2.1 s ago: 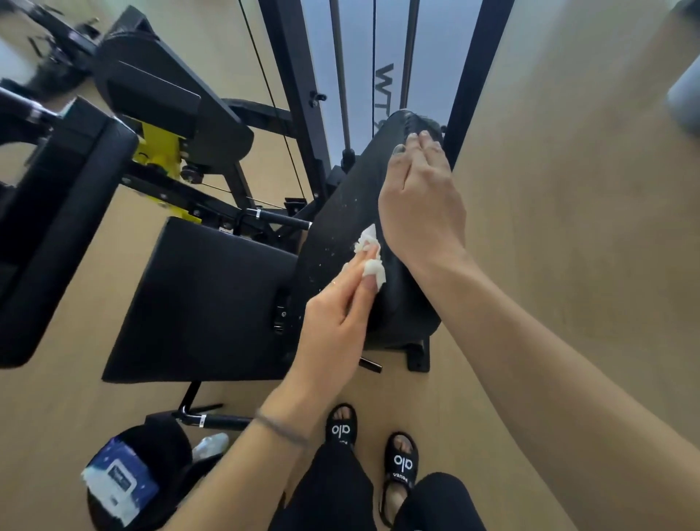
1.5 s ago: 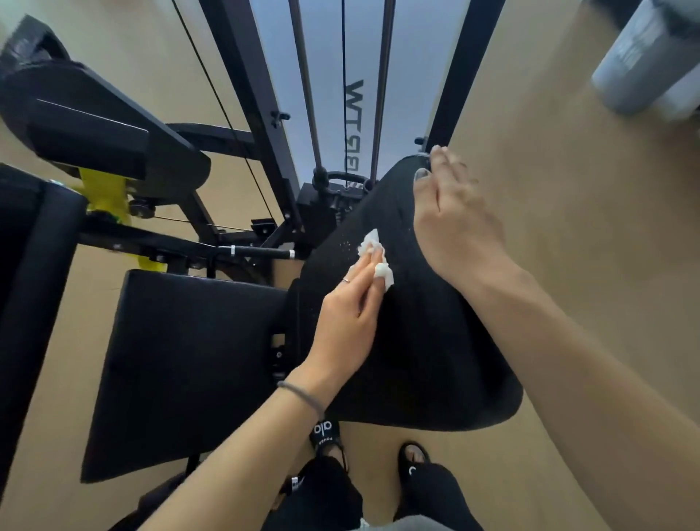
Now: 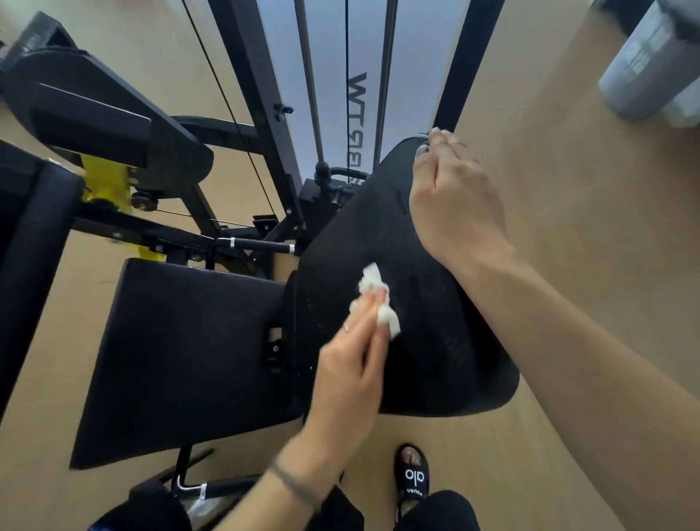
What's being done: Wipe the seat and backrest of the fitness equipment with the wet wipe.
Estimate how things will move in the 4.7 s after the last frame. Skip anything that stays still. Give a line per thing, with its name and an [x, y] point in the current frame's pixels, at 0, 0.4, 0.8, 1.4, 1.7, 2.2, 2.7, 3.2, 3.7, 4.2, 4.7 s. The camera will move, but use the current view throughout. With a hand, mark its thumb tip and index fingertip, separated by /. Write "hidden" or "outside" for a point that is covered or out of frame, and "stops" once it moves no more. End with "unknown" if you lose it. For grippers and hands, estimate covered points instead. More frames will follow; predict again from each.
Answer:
white wet wipe: [375, 299] [392, 308] [357, 346] [337, 348] [326, 373] [371, 392] [328, 393] [304, 337] [294, 314] [295, 297] [301, 263]
left hand: [386, 324]/[385, 285] [402, 333]/[396, 292] [364, 362]/[359, 331] [342, 361]/[345, 338] [332, 386]/[328, 358] [386, 425]/[367, 384] [339, 410]/[331, 375] [305, 342]/[317, 330] [296, 319]/[308, 315] [300, 303]/[310, 294] [295, 266]/[308, 261]
right hand: [427, 151]/[436, 131] [436, 163]/[439, 142] [429, 237]/[449, 191] [422, 238]/[450, 191] [420, 237]/[449, 191] [424, 240]/[451, 192] [413, 242]/[444, 189] [342, 271]/[349, 219] [328, 250]/[330, 219] [317, 244]/[327, 235] [309, 241]/[320, 244]

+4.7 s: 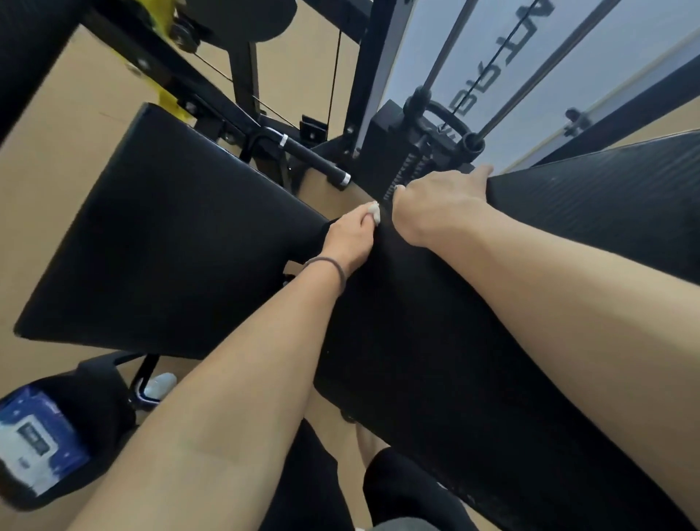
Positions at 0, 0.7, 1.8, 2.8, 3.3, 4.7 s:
white wet wipe: [374, 212] [323, 370] [562, 224] [421, 218] [361, 217] [333, 228]
left hand: [368, 215]/[381, 214] [317, 379]/[330, 390] [568, 250]/[576, 212] [423, 230]/[423, 211] [356, 220]/[364, 205] [332, 236]/[338, 219]
right hand: [418, 199]/[423, 206] [415, 251]/[429, 220] outside [504, 143]/[486, 155] [374, 205]/[377, 211] [364, 201]/[381, 206]

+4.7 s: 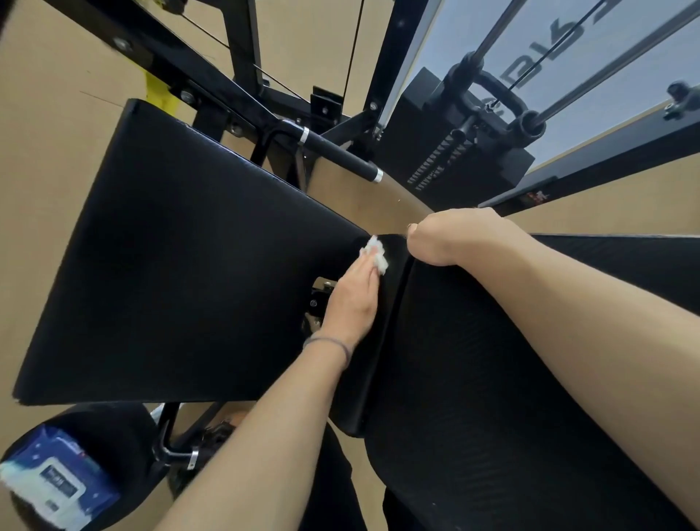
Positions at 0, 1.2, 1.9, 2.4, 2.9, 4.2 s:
white wet wipe: [375, 254] [359, 324] [334, 305] [364, 384] [358, 404] [328, 333]
left hand: [375, 266]/[380, 242] [358, 334]/[361, 319] [325, 310]/[332, 315] [358, 416]/[366, 379] [357, 444]/[366, 424] [323, 338]/[329, 335]
right hand: [420, 229]/[437, 229] [424, 231]/[428, 238] [428, 228]/[435, 238] [424, 232]/[432, 238] stops

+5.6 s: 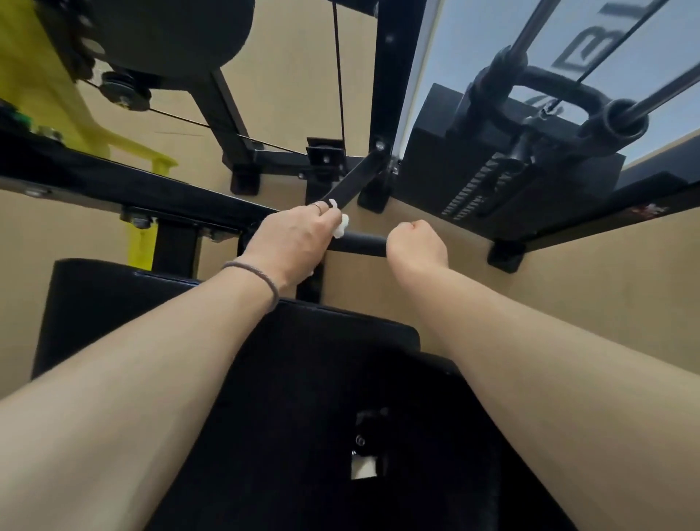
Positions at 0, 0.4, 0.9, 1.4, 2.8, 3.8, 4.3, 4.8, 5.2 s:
white wet wipe: [340, 223] [348, 219] [352, 234] hidden outside outside outside outside outside
left hand: [320, 230]/[332, 215] [350, 218]/[329, 228] [343, 245]/[329, 232] [404, 250]/[410, 237] outside outside outside outside outside
right hand: [411, 227]/[407, 229] [413, 225]/[400, 236] [421, 226]/[405, 241] [441, 236]/[420, 241] outside outside outside outside outside

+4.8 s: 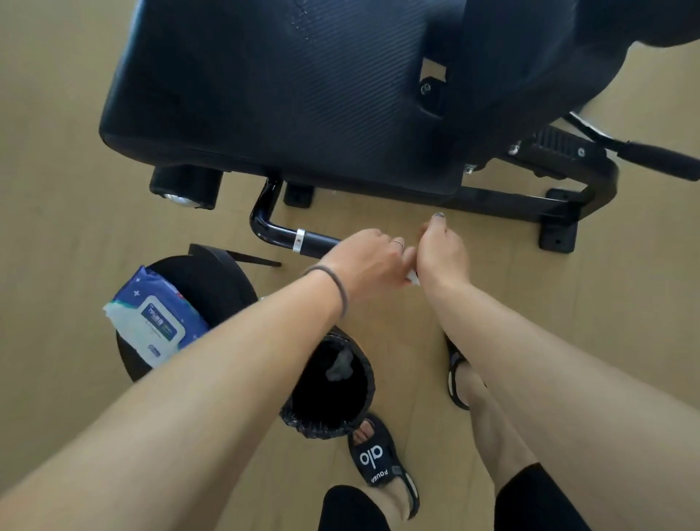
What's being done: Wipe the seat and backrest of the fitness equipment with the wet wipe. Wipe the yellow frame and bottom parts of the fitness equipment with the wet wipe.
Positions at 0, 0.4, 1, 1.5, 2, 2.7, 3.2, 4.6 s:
white wet wipe: [412, 276] [365, 248] [31, 342] hidden hidden hidden hidden hidden
left hand: [397, 268]/[395, 257] [356, 240]/[341, 239] outside/[32, 309] unknown
right hand: [444, 215]/[418, 232] [445, 197]/[415, 227] outside unknown

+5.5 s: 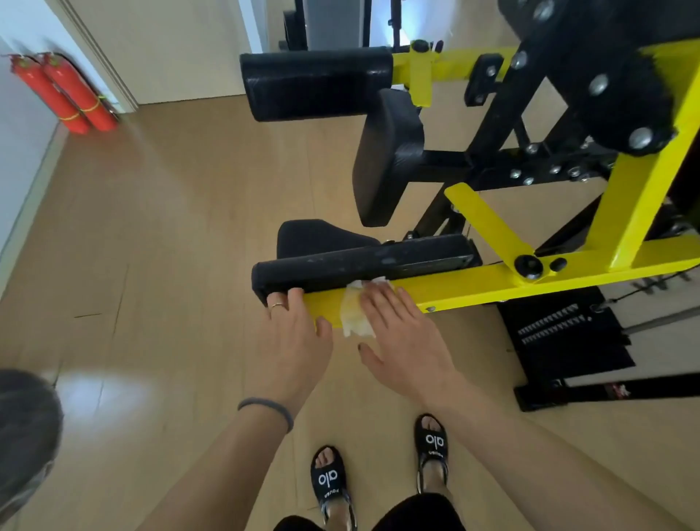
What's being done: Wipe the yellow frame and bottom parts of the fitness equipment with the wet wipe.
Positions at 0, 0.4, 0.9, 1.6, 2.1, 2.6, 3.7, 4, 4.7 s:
white wet wipe: [358, 307] [442, 288] [486, 269] [607, 255] [555, 258] [565, 269] [544, 281] [620, 280] outside
left hand: [314, 315]/[302, 296] [412, 307]/[411, 290] [478, 299]/[488, 272] [534, 257]/[529, 251] [539, 265]/[520, 258] [538, 264]/[519, 258] [534, 266]/[519, 262] [540, 262]/[518, 259] [549, 262]/[516, 257]
right hand: [362, 341]/[369, 295] [421, 315]/[440, 278] [479, 329]/[488, 282] [614, 269]/[621, 259] [573, 309]/[565, 265] [558, 325]/[555, 280] [525, 313]/[529, 279] [618, 288]/[621, 275] [659, 258]/[666, 238]

